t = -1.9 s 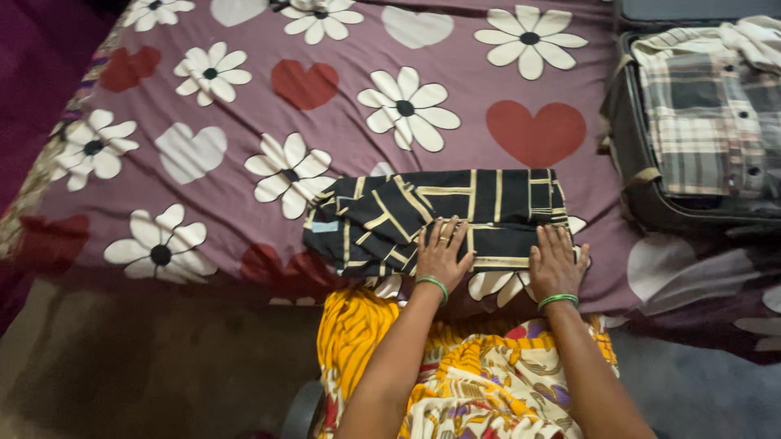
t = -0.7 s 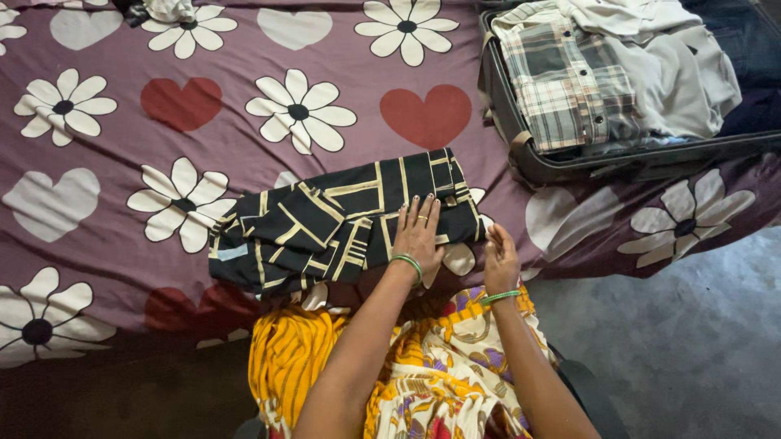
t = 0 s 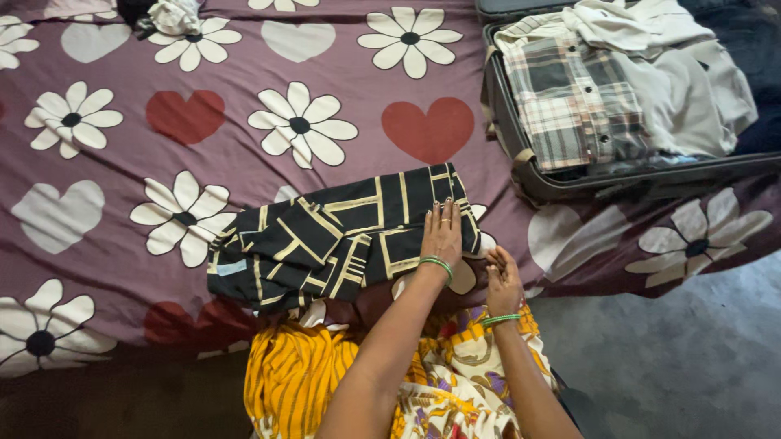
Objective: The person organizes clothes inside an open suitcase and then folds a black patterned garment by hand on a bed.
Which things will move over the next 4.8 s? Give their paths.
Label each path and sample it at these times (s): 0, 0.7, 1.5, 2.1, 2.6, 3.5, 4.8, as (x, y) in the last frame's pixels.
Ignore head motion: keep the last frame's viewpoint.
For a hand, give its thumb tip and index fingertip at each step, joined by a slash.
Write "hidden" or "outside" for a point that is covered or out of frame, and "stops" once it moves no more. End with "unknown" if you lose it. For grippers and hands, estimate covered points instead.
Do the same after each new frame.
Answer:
black patterned shirt: (347, 238) (344, 238) (347, 245) (344, 239) (343, 240) (329, 235) (302, 243)
left hand: (453, 229)/(453, 202) (440, 215)/(436, 196) (457, 254)/(444, 218) (374, 244)/(350, 218) (376, 243)/(356, 222) (368, 238)/(350, 214) (324, 207)/(296, 191)
right hand: (492, 266)/(499, 248) (492, 269)/(498, 250) (476, 198)/(460, 210) (464, 191)/(459, 199) (449, 186)/(468, 183) (413, 177)/(418, 163) (368, 278)/(356, 261)

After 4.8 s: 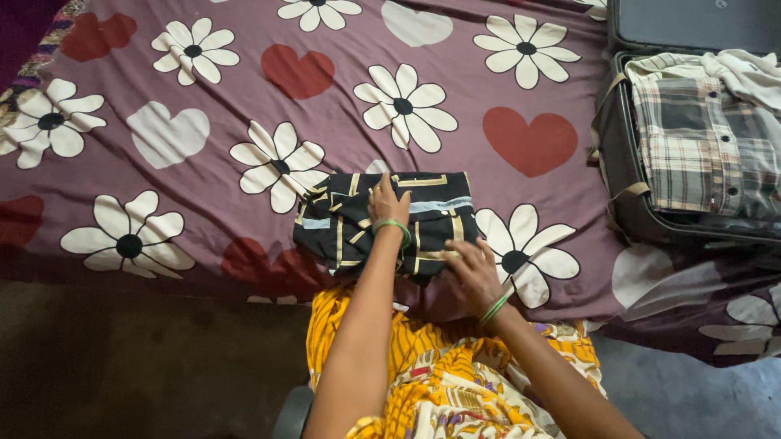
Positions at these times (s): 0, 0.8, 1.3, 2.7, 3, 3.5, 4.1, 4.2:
left hand: (408, 194)/(386, 172) (423, 180)/(413, 161) (442, 232)/(442, 205) (425, 213)/(413, 188) (423, 212)/(413, 187) (421, 225)/(412, 200) stops
right hand: (447, 273)/(443, 252) (454, 217)/(449, 206) (464, 215)/(460, 200) (427, 203)/(432, 182) (425, 212)/(429, 194) (433, 231)/(436, 210) stops

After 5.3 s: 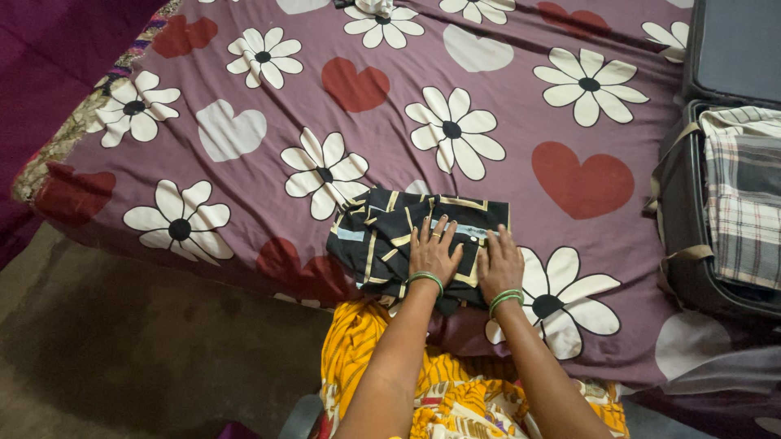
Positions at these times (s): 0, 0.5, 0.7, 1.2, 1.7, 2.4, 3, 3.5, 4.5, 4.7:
black patterned shirt: (420, 244) (420, 246) (423, 247) (422, 243) (429, 245) (517, 248) (481, 245) (475, 243) stops
left hand: (461, 246)/(453, 221) (463, 247)/(455, 221) (465, 247)/(457, 220) (475, 248)/(464, 218) (506, 259)/(493, 237) (579, 241)/(577, 224) (466, 234)/(462, 224) (437, 246)/(430, 213) (476, 250)/(473, 222) (472, 249)/(470, 220)
right hand: (481, 250)/(491, 230) (514, 247)/(523, 235) (516, 250)/(524, 239) (507, 242)/(512, 239) (514, 248)/(515, 241) (594, 221)/(597, 209) (487, 222)/(482, 212) (500, 282)/(494, 269) (484, 256)/(496, 231) (480, 254)/(492, 229)

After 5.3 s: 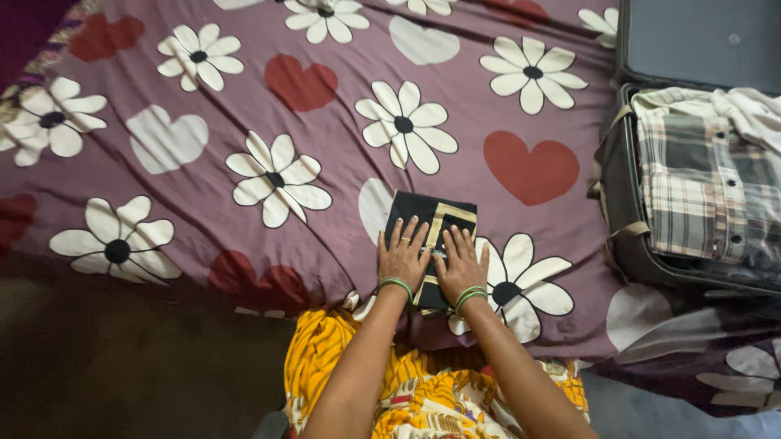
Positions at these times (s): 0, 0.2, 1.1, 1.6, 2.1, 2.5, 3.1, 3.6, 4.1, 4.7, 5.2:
black patterned shirt: (431, 248) (437, 245) (437, 246) (441, 246) (435, 246) (434, 246) (434, 240) (450, 182) (436, 245) stops
left hand: (430, 250)/(424, 223) (458, 266)/(447, 234) (457, 283)/(452, 255) (445, 256)/(440, 224) (430, 255)/(423, 224) (418, 258)/(411, 229) (371, 247)/(364, 231) (353, 252)/(355, 240) (344, 259)/(345, 249) (425, 270)/(420, 241) (387, 246)/(372, 227)
right hand: (437, 256)/(448, 232) (464, 231)/(462, 213) (447, 230)/(445, 211) (449, 282)/(455, 255) (445, 283)/(450, 255) (468, 265)/(479, 242) (465, 237)/(470, 235) (457, 173)/(459, 153) (430, 297)/(417, 275) (456, 267)/(463, 241) (442, 244)/(455, 237)

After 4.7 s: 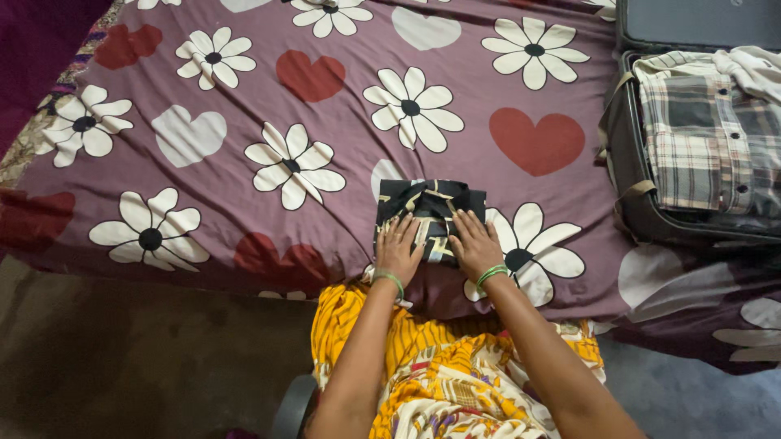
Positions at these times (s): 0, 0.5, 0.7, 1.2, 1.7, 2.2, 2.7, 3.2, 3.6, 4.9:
left hand: (423, 245)/(416, 219) (385, 227)/(369, 211) (393, 220)/(374, 205) (395, 214)/(380, 208) (395, 211)/(391, 202) (404, 214)/(402, 214) (397, 232)/(392, 219) (401, 256)/(408, 235) (407, 239)/(408, 231) (420, 232)/(424, 227)
right hand: (451, 240)/(456, 215) (436, 218)/(447, 211) (433, 225)/(443, 210) (476, 217)/(473, 207) (471, 210)/(472, 206) (478, 206)/(477, 196) (436, 249)/(424, 222) (441, 258)/(436, 248) (444, 247)/(437, 241) (431, 229)/(431, 222)

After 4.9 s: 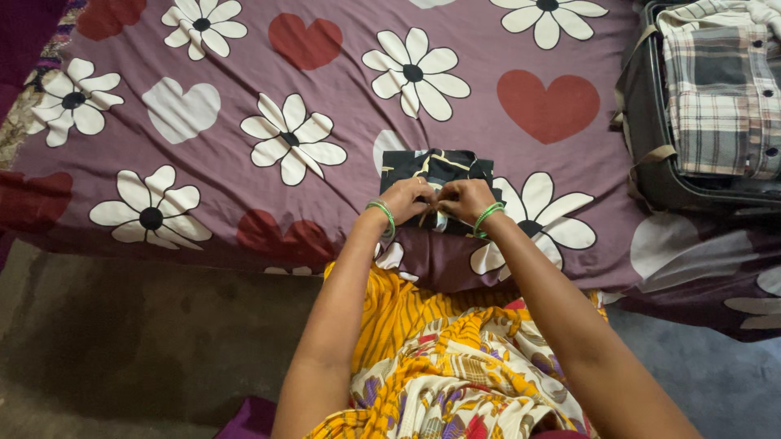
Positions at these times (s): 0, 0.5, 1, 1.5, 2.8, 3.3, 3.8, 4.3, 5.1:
left hand: (428, 209)/(433, 203) (434, 207)/(433, 200) (428, 202)/(427, 197) (422, 195)/(424, 189) (428, 234)/(431, 216) (427, 239)/(431, 217) (427, 241)/(431, 216) stops
right hand: (440, 204)/(441, 197) (443, 203)/(440, 196) (449, 208)/(449, 200) (439, 205)/(440, 197) (490, 172)/(485, 165) (474, 168)/(475, 165) (469, 171)/(467, 169) (470, 167)/(479, 150) (451, 231)/(451, 208)

